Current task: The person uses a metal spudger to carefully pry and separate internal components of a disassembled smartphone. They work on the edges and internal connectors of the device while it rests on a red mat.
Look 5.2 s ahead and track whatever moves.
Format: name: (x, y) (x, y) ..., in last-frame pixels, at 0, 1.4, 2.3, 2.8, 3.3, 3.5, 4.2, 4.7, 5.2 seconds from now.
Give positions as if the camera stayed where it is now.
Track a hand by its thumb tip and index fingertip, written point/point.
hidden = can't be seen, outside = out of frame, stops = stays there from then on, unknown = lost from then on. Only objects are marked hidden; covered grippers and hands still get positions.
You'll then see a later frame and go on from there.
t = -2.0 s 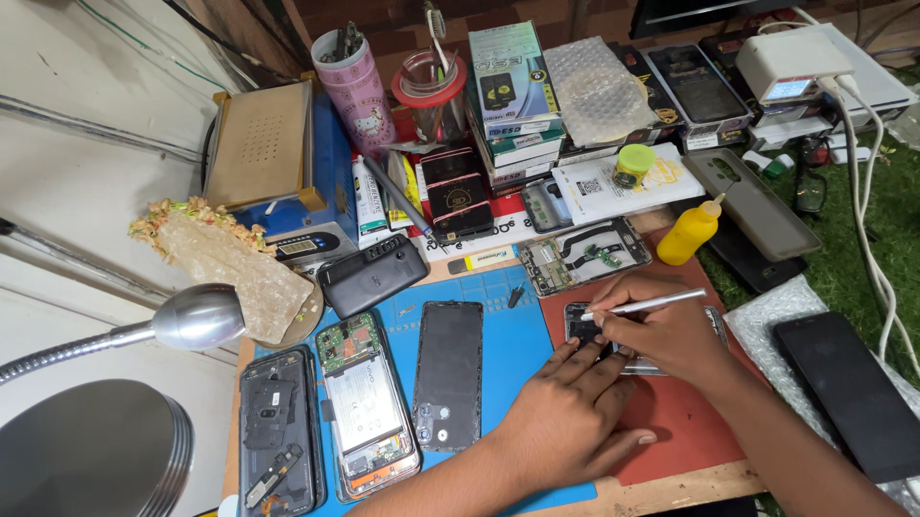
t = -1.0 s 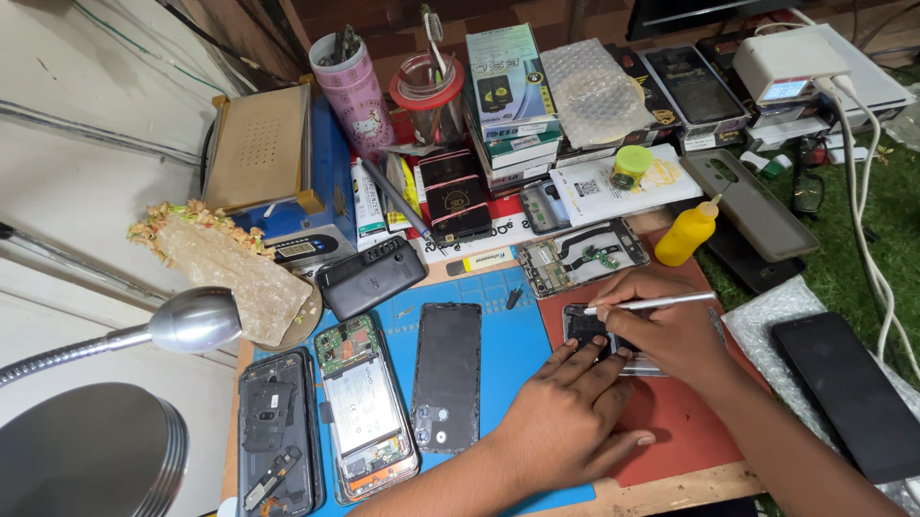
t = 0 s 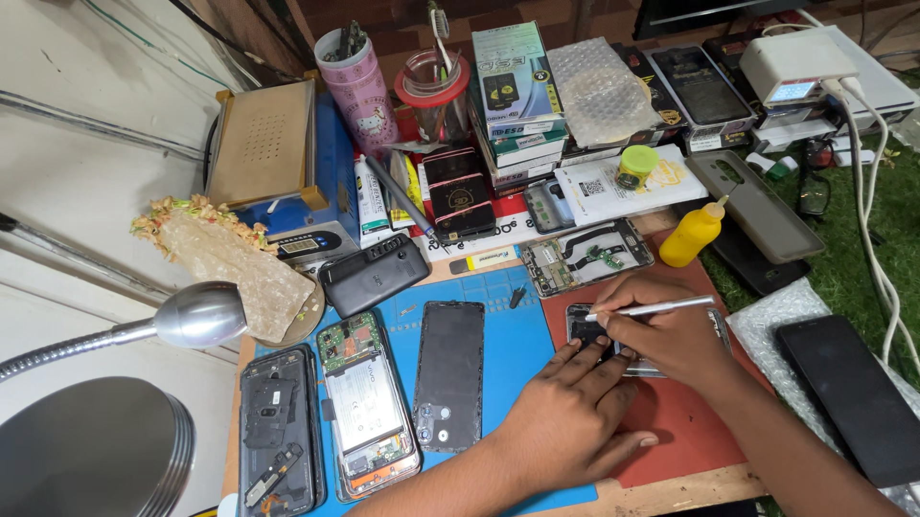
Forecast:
silver metal spudger: (650, 309) (638, 324) (642, 320) (641, 318) (642, 318) (643, 320) (638, 321) (637, 328) (649, 328)

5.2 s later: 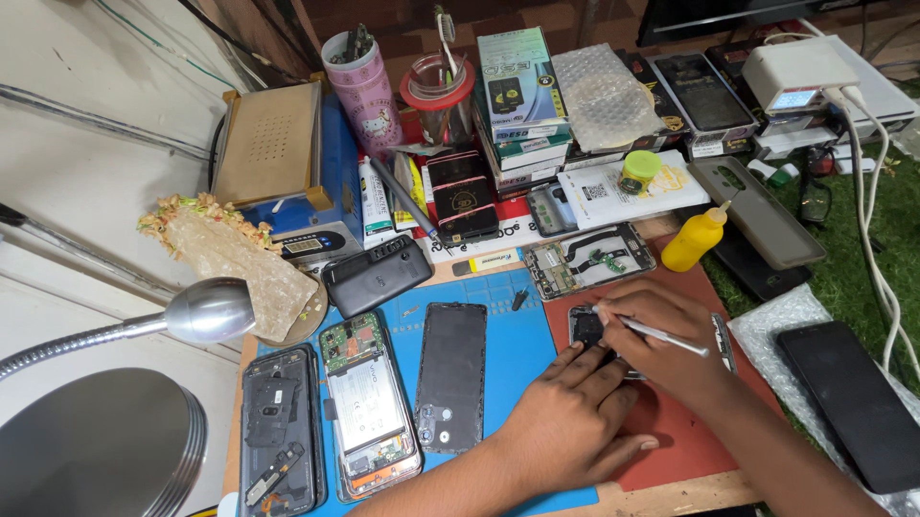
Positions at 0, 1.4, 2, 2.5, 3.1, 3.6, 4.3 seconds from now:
silver metal spudger: (650, 332) (643, 326) (632, 338) (643, 328) (629, 339) (643, 335) (643, 320)

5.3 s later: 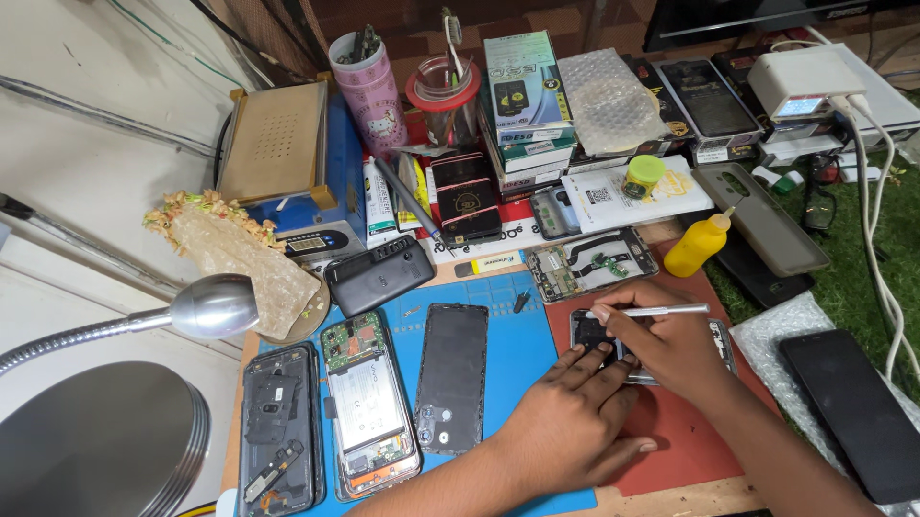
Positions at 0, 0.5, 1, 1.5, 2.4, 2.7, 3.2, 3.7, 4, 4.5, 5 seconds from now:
silver metal spudger: (647, 312) (653, 308) (655, 309) (647, 312) (610, 329) (611, 329) (603, 329) (608, 328) (613, 320) (682, 373) (689, 312)
left hand: (650, 451)/(623, 392) (650, 451)/(623, 391) (651, 452)/(623, 394) (650, 450)/(623, 393) (654, 452)/(626, 398) (654, 451)/(627, 393) (652, 450)/(621, 397) (652, 450)/(621, 396) (652, 450)/(623, 393) (631, 516)/(637, 498) (653, 452)/(641, 424)
right hand: (603, 316)/(602, 309) (608, 317)/(603, 311) (608, 317)/(605, 310) (605, 319)/(603, 309) (584, 329)/(585, 315) (580, 327)/(581, 307) (589, 332)/(585, 315) (591, 326)/(591, 311) (599, 317)/(599, 306) (658, 426)/(662, 383) (674, 290)/(637, 316)

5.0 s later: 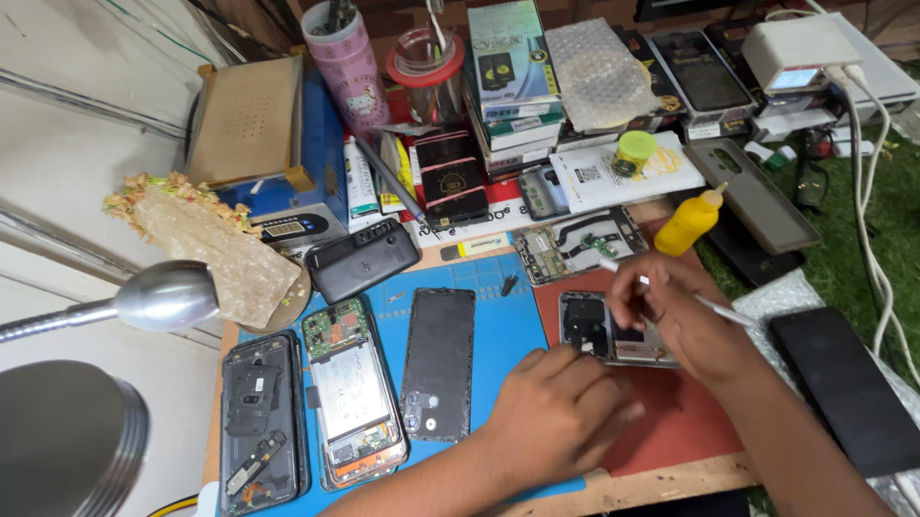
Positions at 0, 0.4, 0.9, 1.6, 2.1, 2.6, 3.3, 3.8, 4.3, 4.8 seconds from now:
left hand: (641, 433)/(630, 406) outside/(664, 475) (633, 488)/(637, 449) outside/(664, 482) outside/(667, 483) outside/(632, 503) outside/(638, 448) (623, 459)/(624, 404) (627, 451)/(632, 357) (627, 472)/(658, 384)
right hand: (663, 271)/(626, 298) (651, 257)/(622, 281) (679, 243)/(620, 273) (686, 245)/(623, 271) (685, 245)/(625, 273) (681, 247)/(620, 277) (676, 250)/(618, 276) (670, 255)/(617, 281) stops

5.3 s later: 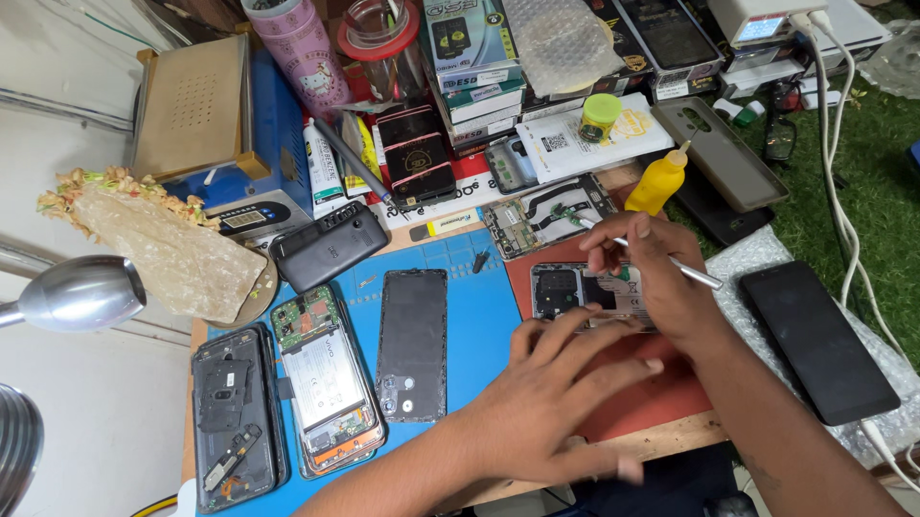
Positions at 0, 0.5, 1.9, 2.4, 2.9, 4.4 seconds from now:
silver metal spudger: (651, 254) (670, 252) (627, 274) (619, 269) (606, 240) (621, 255)
left hand: (625, 476)/(650, 367) (646, 477)/(662, 399) (635, 475)/(620, 438) (642, 500)/(614, 449) (646, 472)/(622, 390) (639, 423)/(621, 352)
right hand: (642, 221)/(592, 249) (669, 210)/(609, 238) (572, 266)/(556, 251) (571, 264)/(557, 256) (567, 268)/(562, 261) (570, 271)/(574, 267)

